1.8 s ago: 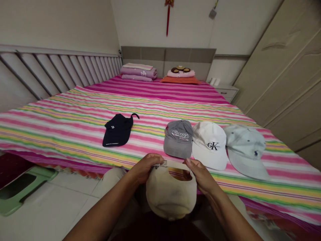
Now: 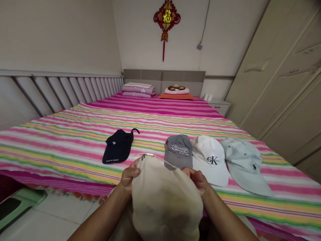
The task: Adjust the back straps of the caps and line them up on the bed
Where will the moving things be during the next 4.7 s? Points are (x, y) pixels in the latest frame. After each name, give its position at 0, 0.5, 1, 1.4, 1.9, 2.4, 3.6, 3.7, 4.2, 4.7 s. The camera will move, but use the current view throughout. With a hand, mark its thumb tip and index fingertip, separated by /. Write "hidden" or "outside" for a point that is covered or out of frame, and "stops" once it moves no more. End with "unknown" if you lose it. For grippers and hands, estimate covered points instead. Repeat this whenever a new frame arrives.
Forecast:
beige baseball cap: (167, 201) (164, 195) (164, 186) (148, 166) (152, 145) (153, 144) (153, 147) stops
left hand: (140, 173)/(145, 165) (134, 169)/(138, 170) (146, 202)/(150, 197) (134, 176)/(135, 170) (140, 152)/(140, 149) (143, 150)/(144, 147) unknown
right hand: (198, 173)/(183, 179) (193, 169)/(180, 168) unknown

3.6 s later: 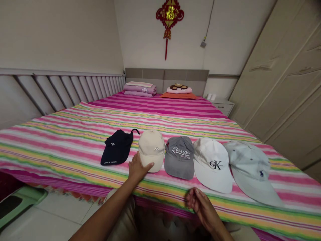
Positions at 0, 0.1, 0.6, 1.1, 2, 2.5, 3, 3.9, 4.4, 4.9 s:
dark navy baseball cap: (117, 147) (117, 147) (117, 147) (117, 147) (116, 148) (120, 161) (165, 196) (186, 224) (196, 231) (201, 231)
right hand: (195, 189)/(191, 195) (195, 189)/(191, 195) (195, 189)/(191, 195) (195, 189)/(191, 196) (165, 209)/(168, 220) (156, 193)/(148, 180) (187, 194)/(184, 172) (224, 215)/(218, 208) (229, 202)/(213, 184) (230, 191)/(220, 182)

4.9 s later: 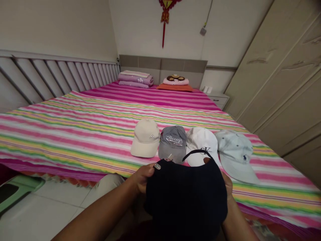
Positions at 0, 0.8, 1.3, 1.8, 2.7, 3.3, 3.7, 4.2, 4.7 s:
dark navy baseball cap: (187, 201) (169, 203) (172, 202) (176, 207) (174, 200) (172, 199) (173, 201) (174, 204) (175, 205)
left hand: (154, 172)/(164, 171) (164, 165)/(165, 164) (169, 166)/(172, 163) (183, 174)/(180, 167) (174, 164)/(172, 158) (172, 164)/(171, 158) (175, 166)/(172, 159) (177, 171)/(175, 163) (178, 171)/(176, 163)
right hand: (214, 170)/(207, 163) (207, 179)/(202, 185) (196, 170)/(192, 174) (182, 167)/(186, 172) (190, 165)/(190, 174) (186, 166)/(188, 176) (184, 166)/(184, 175) (183, 167)/(184, 172) (184, 166)/(183, 170)

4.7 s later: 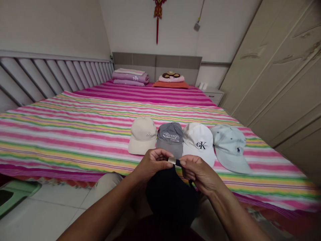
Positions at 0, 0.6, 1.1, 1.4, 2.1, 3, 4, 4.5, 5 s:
left hand: (174, 165)/(172, 158) (173, 165)/(173, 158) (173, 167)/(172, 160) (173, 167)/(171, 160) (170, 165)/(168, 158) (170, 166)/(170, 158) (169, 167)/(168, 157) stops
right hand: (180, 161)/(179, 165) (178, 162)/(178, 166) (177, 161)/(179, 167) (176, 161)/(180, 167) (176, 161)/(180, 167) (173, 162)/(178, 169) (173, 164)/(177, 163) (174, 162)/(177, 164) (170, 165)/(171, 170)

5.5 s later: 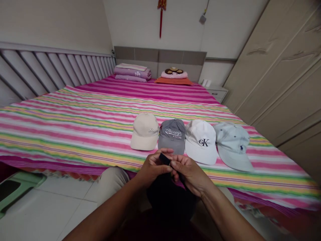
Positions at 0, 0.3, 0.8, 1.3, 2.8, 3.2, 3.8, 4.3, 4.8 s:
dark navy baseball cap: (171, 198) (170, 196) (169, 194) (172, 194) (176, 198) (174, 198) (174, 198) (173, 195) (176, 190)
left hand: (172, 168)/(172, 159) (169, 163)/(170, 154) (165, 154)/(163, 165) (164, 155)/(161, 164) (169, 172)/(167, 162) (170, 173)/(169, 164) (168, 181)/(174, 163) (170, 166)/(170, 158) (161, 156)/(165, 150)
right hand: (169, 162)/(167, 161) (170, 161)/(171, 166) (176, 158)/(173, 170) (183, 160)/(181, 175) (176, 165)/(178, 170) (174, 165)/(176, 171) (173, 166)/(180, 171) (181, 158)/(178, 172) (195, 163)/(190, 164)

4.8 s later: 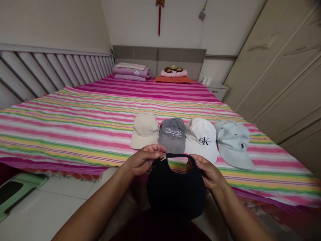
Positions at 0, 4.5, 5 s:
dark navy baseball cap: (176, 189) hidden (169, 173)

